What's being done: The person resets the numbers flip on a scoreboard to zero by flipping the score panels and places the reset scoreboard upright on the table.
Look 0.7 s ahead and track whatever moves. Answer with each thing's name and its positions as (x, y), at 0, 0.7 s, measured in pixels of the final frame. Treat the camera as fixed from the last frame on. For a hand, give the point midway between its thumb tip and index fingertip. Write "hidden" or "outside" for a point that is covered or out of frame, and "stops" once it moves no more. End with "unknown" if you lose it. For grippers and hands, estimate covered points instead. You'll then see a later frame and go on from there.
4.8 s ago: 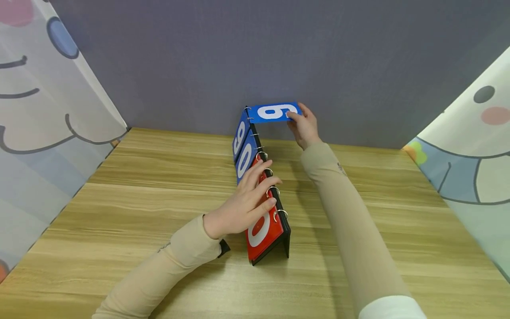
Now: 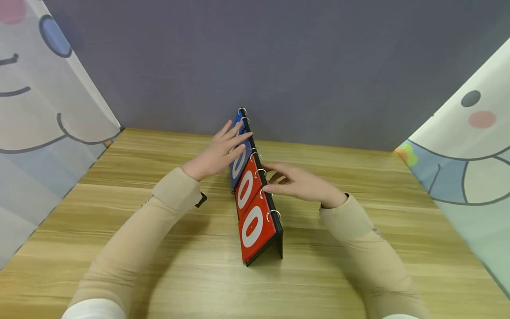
red and blue flip scoreboard: (252, 184) (254, 174)
left hand: (248, 139) (237, 142)
right hand: (262, 176) (284, 158)

